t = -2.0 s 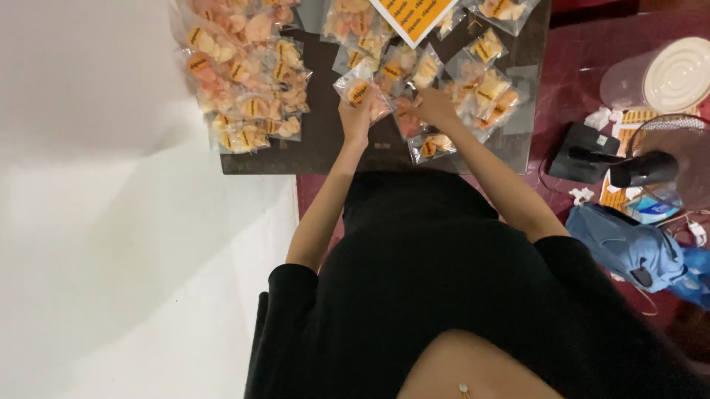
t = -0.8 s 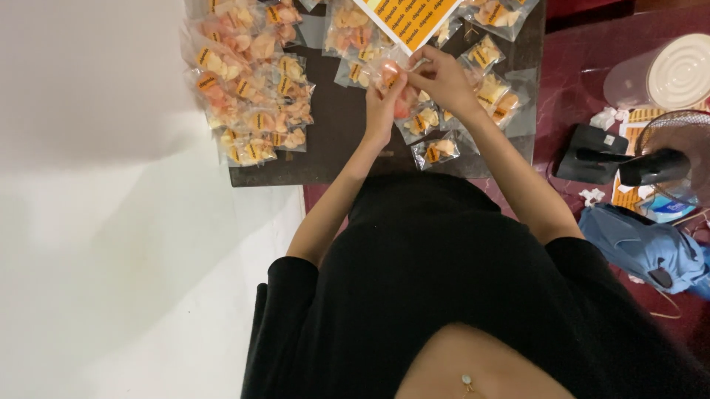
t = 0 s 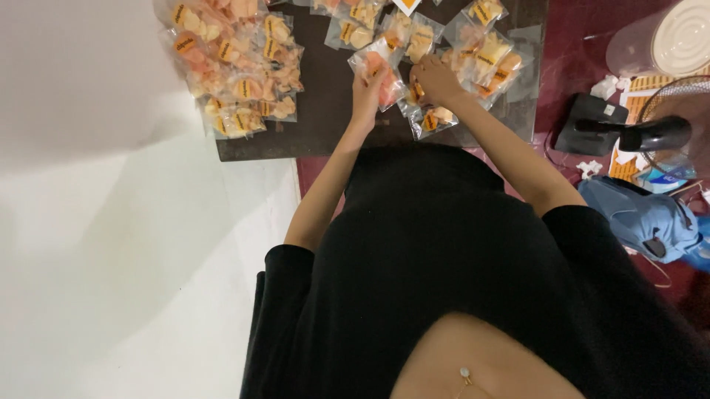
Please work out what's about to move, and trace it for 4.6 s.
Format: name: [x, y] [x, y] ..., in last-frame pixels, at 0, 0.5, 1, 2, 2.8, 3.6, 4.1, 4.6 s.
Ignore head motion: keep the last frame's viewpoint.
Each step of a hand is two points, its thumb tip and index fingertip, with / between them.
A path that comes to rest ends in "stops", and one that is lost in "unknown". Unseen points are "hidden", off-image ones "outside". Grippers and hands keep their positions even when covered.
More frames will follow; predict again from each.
clear packet of pink crackers: [378, 75] [382, 75] [385, 67] [398, 82] [391, 62] [308, 40] outside hidden
clear packet of yellow crackers: [419, 89] [429, 38] [397, 67] [408, 81] [397, 62] [309, 39] outside outside
left hand: [385, 66]/[378, 59] [384, 62]/[376, 47] [367, 59]/[382, 42] [417, 73]/[412, 53] [400, 55]/[384, 38] [306, 32]/[310, 17] outside outside
right hand: [421, 102]/[414, 83] [430, 38]/[446, 34] [397, 71]/[408, 70] [402, 44]/[390, 46] [410, 43]/[402, 9] [317, 37]/[317, 5] outside outside

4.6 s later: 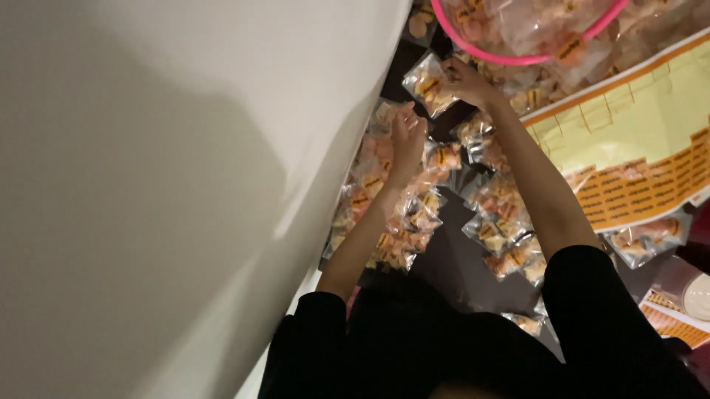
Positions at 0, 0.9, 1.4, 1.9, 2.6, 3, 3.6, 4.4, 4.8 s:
clear packet of yellow crackers: [430, 85] [411, 85] [410, 98] [410, 98] hidden hidden hidden hidden hidden
left hand: [421, 120]/[413, 104] [432, 103]/[417, 86] [427, 142]/[430, 131] [384, 228]/[392, 220] [373, 214]/[359, 200] [363, 212]/[365, 201] [368, 225]/[356, 209] [368, 228]/[364, 218] [377, 239]/[379, 222]
right hand: [433, 93]/[444, 62] [416, 100]/[402, 61] [417, 114]/[402, 95] [387, 181]/[389, 173] [378, 179]/[378, 175] [391, 167]/[391, 169] [391, 165]/[382, 165] [403, 215]/[402, 211] [405, 216]/[408, 217]

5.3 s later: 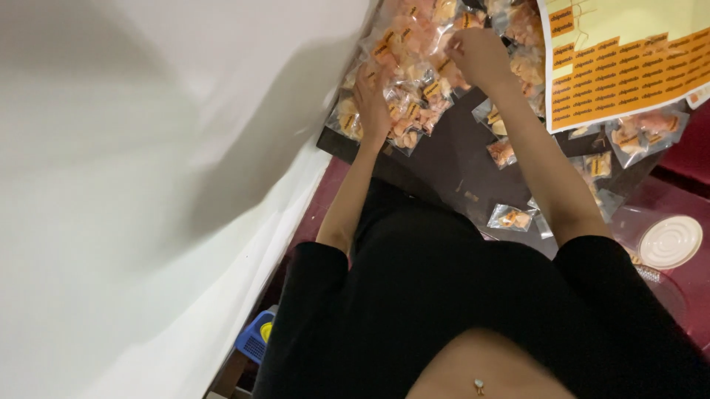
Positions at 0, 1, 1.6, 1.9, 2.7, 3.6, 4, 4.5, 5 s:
small shiny cracker packet: [511, 218] [511, 218] [511, 218] [511, 218] [511, 218] [511, 218] [511, 218] [511, 218] [530, 219]
left hand: [390, 85]/[387, 65] [397, 80]/[417, 67] [505, 135]/[515, 105] [446, 139]/[441, 119] [420, 117]/[418, 111] [420, 113]/[419, 95] [458, 123]/[477, 123] [497, 174]/[498, 165] [509, 213]/[518, 207]
right hand: [447, 46]/[449, 50] [388, 105]/[374, 96] [511, 92]/[485, 80] [473, 124]/[475, 116] [426, 93]/[424, 96] [427, 80]/[423, 74] [463, 138]/[441, 125] [551, 188]/[550, 182] [528, 213]/[530, 202]

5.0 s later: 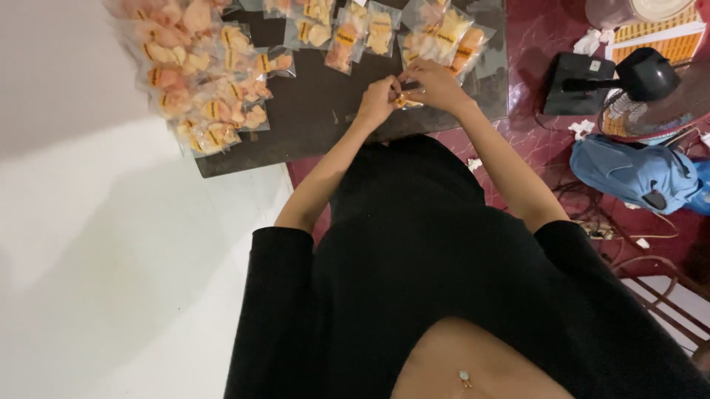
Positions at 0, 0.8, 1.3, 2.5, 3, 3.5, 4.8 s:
small shiny cracker packet: [407, 99] [252, 83] [188, 85] hidden hidden hidden hidden
small packet of pink and yellow crackers: [346, 41] [346, 41] [346, 41] [346, 35] [304, 31] [215, 48] hidden
left hand: [399, 105]/[398, 94] [246, 92]/[225, 84] [204, 102]/[196, 82] [344, 60]/[338, 35] [298, 31]/[300, 43] [204, 62]/[198, 66] [347, 47]/[353, 37]
right hand: [403, 95]/[399, 82] [269, 73]/[265, 64] [201, 72]/[196, 66] [354, 34]/[361, 21] [296, 11]/outside [224, 41]/[221, 38] [374, 16]/[369, 3]

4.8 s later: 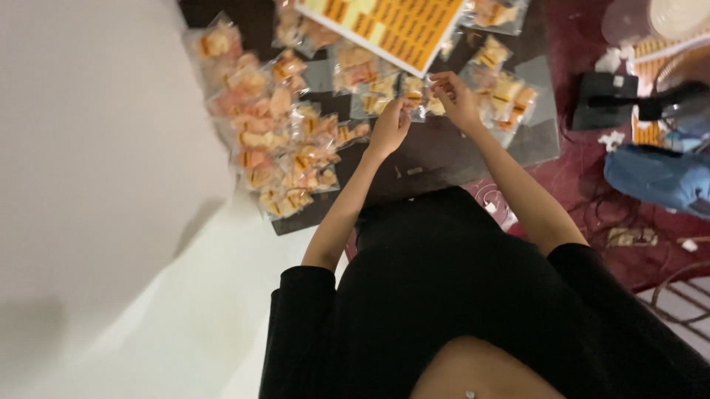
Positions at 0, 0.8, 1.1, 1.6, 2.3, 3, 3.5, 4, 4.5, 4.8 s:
clear packet of orange crackers: [521, 104] [535, 99] [558, 91] [494, 91] [449, 121] [442, 117] [481, 116] [473, 104] [461, 110] [437, 106]
clear packet of pale crackers: [504, 94] [504, 94] [504, 94] [496, 95] [486, 96] [500, 93] [479, 111] [471, 100] [459, 107] [435, 103]
clear packet of reddish crackers: hidden [500, 126] [500, 126] [500, 126] [500, 126] [500, 126] [500, 126] [500, 126] [501, 126] [515, 99]
left hand: [409, 114]/[415, 105] [498, 121]/[495, 95] [496, 111]/[493, 91] [494, 104]/[474, 87] [448, 119]/[449, 121] [447, 111]/[437, 105] [500, 109]/[471, 98] [489, 109]/[466, 98] [485, 109]/[459, 100] [462, 103]/[432, 100]
right hand: [435, 88]/[431, 78] [526, 100]/[549, 80] [568, 98]/[574, 85] [519, 99]/[530, 101] [483, 103]/[493, 85] [514, 101]/[527, 64] [489, 133]/[502, 123] [515, 116]/[512, 94] [505, 118]/[514, 100] [539, 99]/[538, 84]

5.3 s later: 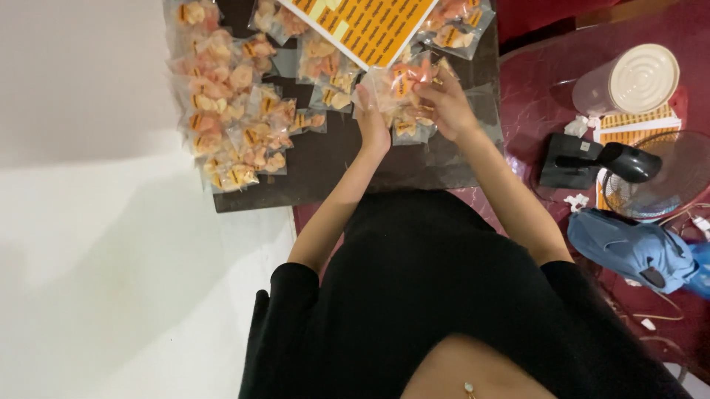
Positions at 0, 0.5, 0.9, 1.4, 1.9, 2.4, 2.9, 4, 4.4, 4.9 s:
clear packet of reddish crackers: [399, 84] [328, 112] [261, 126] [170, 104] [157, 96] [171, 90] [178, 84] [191, 75] stops
left hand: [358, 87]/[372, 72] [323, 112]/[309, 99] [270, 120]/[251, 114] [173, 115]/[162, 120] [167, 113]/[151, 126] [177, 111]/[151, 116] [177, 106]/[159, 112] [278, 18]/[311, 6] [412, 43]/[431, 40] [419, 115]/[410, 100]
right hand: [413, 87]/[422, 83] [344, 110]/[362, 115] [271, 128]/[259, 112] [183, 105]/[181, 94] [168, 99]/[157, 74] [177, 96]/[170, 83] [192, 99]/[175, 85] [347, 23]/[334, 7] [470, 19]/[437, 8] [445, 104]/[459, 76]

